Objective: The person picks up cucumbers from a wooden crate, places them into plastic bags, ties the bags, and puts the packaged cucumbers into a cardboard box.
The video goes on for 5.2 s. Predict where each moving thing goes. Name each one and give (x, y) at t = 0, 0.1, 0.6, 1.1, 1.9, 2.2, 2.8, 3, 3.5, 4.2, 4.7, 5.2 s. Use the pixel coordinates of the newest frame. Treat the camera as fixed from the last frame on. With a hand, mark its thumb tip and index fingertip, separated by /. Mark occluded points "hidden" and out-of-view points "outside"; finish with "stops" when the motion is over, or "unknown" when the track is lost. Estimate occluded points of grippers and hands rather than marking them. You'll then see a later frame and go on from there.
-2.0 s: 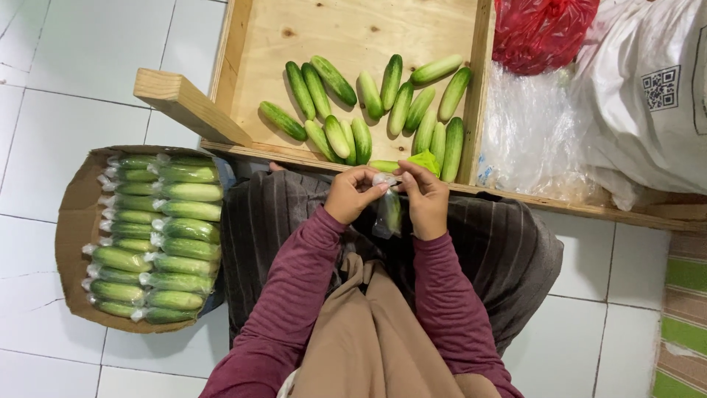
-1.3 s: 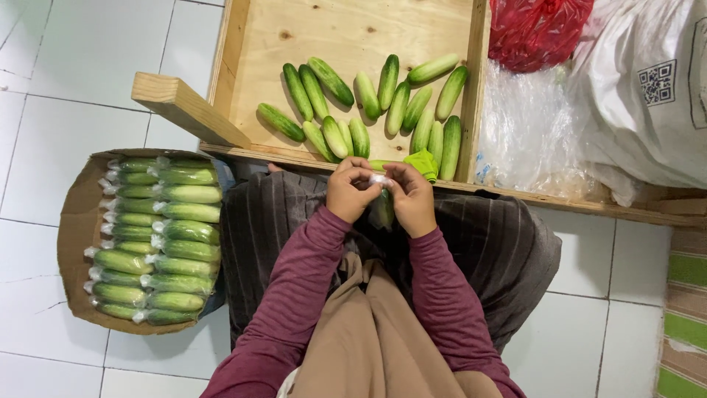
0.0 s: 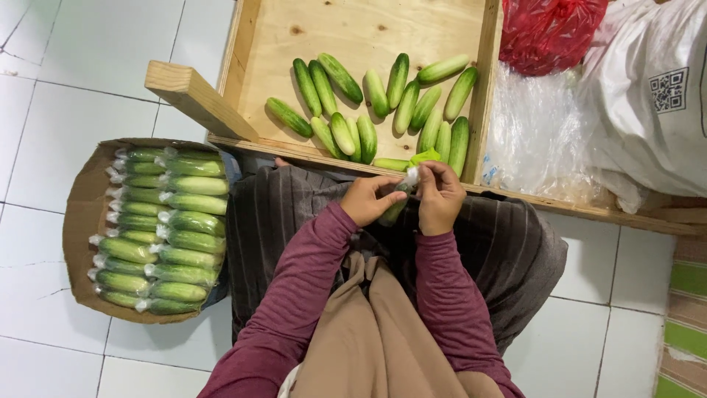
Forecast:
cucumber in a knotted clear bag: (395, 203) (395, 206) (378, 179) (245, 192) (140, 238) (146, 235) (133, 237) stops
lime-green cloth: (425, 158) (425, 158) (425, 158) (425, 158) (425, 158) (425, 158) (425, 158) (425, 158) (425, 158) (431, 169) (433, 167) (409, 181)
left hand: (403, 195)/(402, 182) (402, 192)/(403, 180) (379, 160)/(370, 154) (207, 190)/(217, 189) (137, 256)/(112, 251) (132, 255)/(115, 251) (135, 253)/(121, 249) (141, 248)/(124, 246) (273, 177)/(262, 164) (416, 196)/(429, 176) (425, 186)/(429, 177) (371, 137)/(371, 137)
right hand: (423, 165)/(421, 164) (418, 166)/(417, 162) (383, 194)/(386, 174) (258, 212)/(258, 188) (152, 243)/(146, 229) (161, 239)/(153, 229) (152, 245)/(148, 230) (160, 241)/(155, 229) (338, 195)/(336, 184) (429, 184)/(436, 172) (423, 188)/(433, 161) (410, 184)/(414, 170)

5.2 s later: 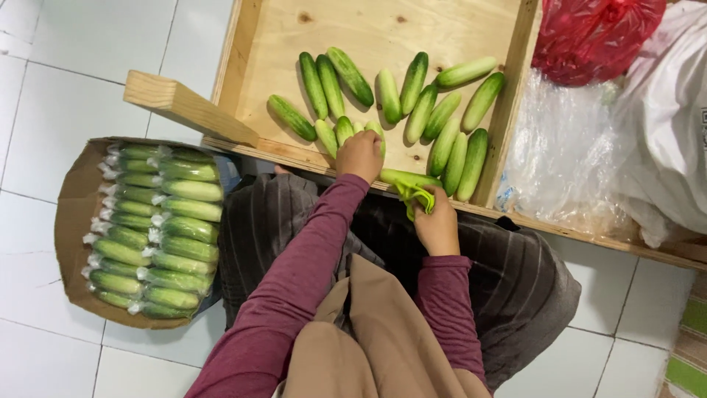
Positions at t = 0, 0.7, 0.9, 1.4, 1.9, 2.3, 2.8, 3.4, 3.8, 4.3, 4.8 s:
lime-green cloth: (415, 197) (394, 213) (387, 215) (386, 206) (422, 178) (395, 184) (413, 187) (402, 193) (387, 199) (423, 192) (411, 194)
pale-tipped green cucumber: (358, 133) (359, 152) (360, 148) (368, 137) (397, 141) (382, 194) (389, 218) (388, 208) (374, 184) (395, 215) (394, 195)
left hand: (379, 144)/(379, 143) (362, 132)/(363, 131) (361, 133)/(361, 120) (375, 134)/(369, 122) (403, 120)/(398, 108) (379, 156)/(383, 156) (399, 184)/(408, 186) (382, 172)/(390, 169) (363, 160)/(377, 157) (407, 183)/(416, 180) (395, 171)/(403, 173)
right hand: (416, 203)/(422, 187) (399, 218)/(398, 210) (393, 218)/(392, 210) (390, 210)/(396, 203) (429, 185)/(430, 171) (412, 200)/(418, 172) (394, 196)/(405, 170) (389, 206)/(398, 179) (377, 218)/(378, 189) (405, 204)/(418, 177) (392, 209)/(412, 181)

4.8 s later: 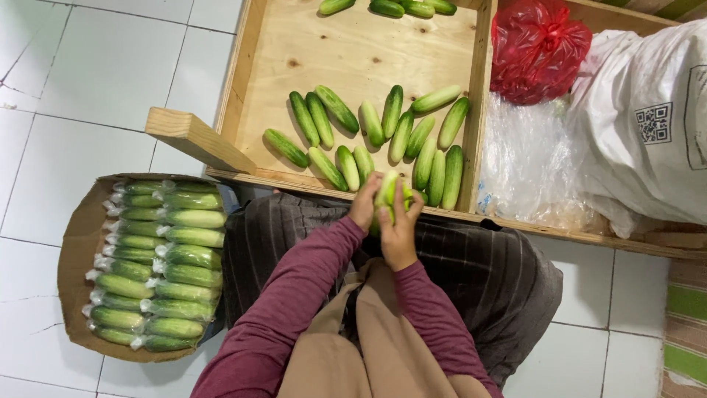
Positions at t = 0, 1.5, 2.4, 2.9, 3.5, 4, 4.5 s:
lime-green cloth: (399, 196) (409, 191) (400, 192) (382, 193) (381, 201) (383, 200) (404, 195)
pale-tipped green cucumber: (383, 200) (386, 220) (379, 208) (370, 196) (370, 192) (373, 197) (380, 219)
left hand: (382, 180)/(389, 181) (392, 189)/(393, 181) (388, 180)/(395, 175) (363, 170)/(371, 165) (363, 171)/(382, 170) (372, 176)/(379, 172) (387, 188)/(391, 187)
right hand: (383, 210)/(398, 183) (401, 204)/(408, 180) (392, 208)/(399, 184) (374, 205)/(379, 181) (369, 215)/(380, 186) (376, 212)/(390, 185) (393, 208)/(402, 185)

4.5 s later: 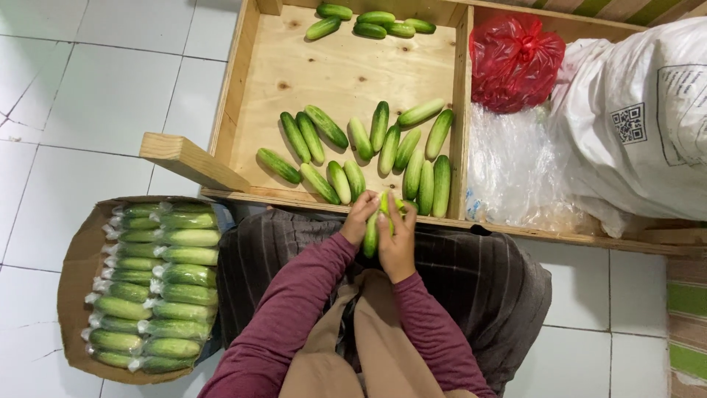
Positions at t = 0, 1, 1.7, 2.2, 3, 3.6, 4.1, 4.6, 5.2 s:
lime-green cloth: (391, 205) (366, 220) (376, 215) (366, 220) (411, 206) (424, 212) stops
pale-tipped green cucumber: (372, 230) (356, 205) (366, 213) (355, 205) (358, 207) (389, 220) (506, 251) (542, 237) (542, 218)
left hand: (378, 200)/(381, 199) (346, 186)/(349, 189) (358, 191)/(370, 192) (347, 181)/(350, 183) (341, 183)/(343, 182) (377, 192)/(380, 193) (477, 201)/(479, 207) (522, 197)/(526, 190) (522, 204)/(512, 198)
right hand: (381, 218)/(389, 196) (352, 234)/(355, 209) (362, 230)/(368, 204) (353, 239)/(354, 212) (400, 220)/(406, 198) (406, 228)/(419, 213) (503, 263)/(518, 238) (534, 248)/(554, 224) (535, 226)/(552, 207)

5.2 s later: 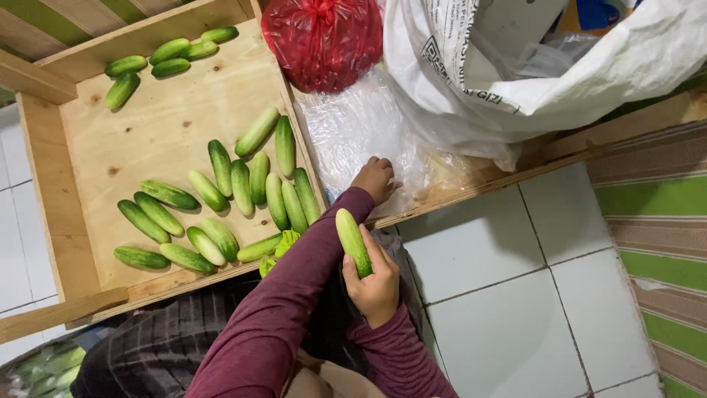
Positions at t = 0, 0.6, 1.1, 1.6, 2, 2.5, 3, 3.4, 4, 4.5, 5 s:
pale-tipped green cucumber: (353, 242) (354, 248) (332, 278) (235, 302) (201, 317) (197, 323) (151, 386) (147, 397) outside outside outside
clear plastic bag: (389, 171) (365, 157) (271, 210) (212, 307) (177, 340) (160, 344) (144, 360) (165, 339) (161, 336) (172, 348) (184, 349)
left hand: (400, 184)/(391, 179) (358, 169)/(355, 152) (277, 221)/(287, 211) (208, 305)/(211, 296) (159, 341)/(165, 334) (146, 344)/(149, 340) (150, 364)/(136, 359) (170, 352)/(147, 333) (185, 350)/(156, 344) (186, 366)/(151, 350) (200, 362)/(174, 339)
right hand: (349, 255)/(361, 224) (350, 262)/(362, 231) (329, 291)/(339, 262) (224, 324)/(237, 299) (185, 337)/(200, 313) (184, 341)/(197, 318) outside/(163, 373) outside/(151, 382) outside outside outside

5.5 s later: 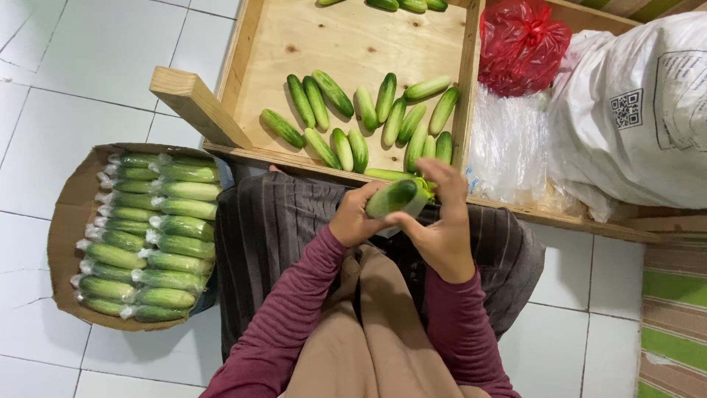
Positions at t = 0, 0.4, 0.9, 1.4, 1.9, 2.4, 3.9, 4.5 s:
pale-tipped green cucumber: (391, 199) (380, 208) (377, 209) (339, 195) (360, 213) (363, 218) (345, 202) (352, 203)
clear plastic bag: (397, 206) (391, 216) (396, 186) (338, 154) (383, 180) (392, 195) (346, 160) (351, 160)
left hand: (406, 214)/(401, 192) (402, 221)/(394, 200) (402, 204)/(393, 196) (345, 162)/(342, 171) (384, 190)/(377, 190) (390, 202)/(385, 200) (349, 176)/(353, 181) (348, 183)/(359, 173)
right hand: (383, 213)/(419, 157) (408, 204)/(409, 202) (419, 181)/(429, 157) (377, 220)/(379, 215) (381, 194)/(384, 180) (406, 183)/(406, 194) (361, 210)/(362, 184) (359, 207)/(361, 185)

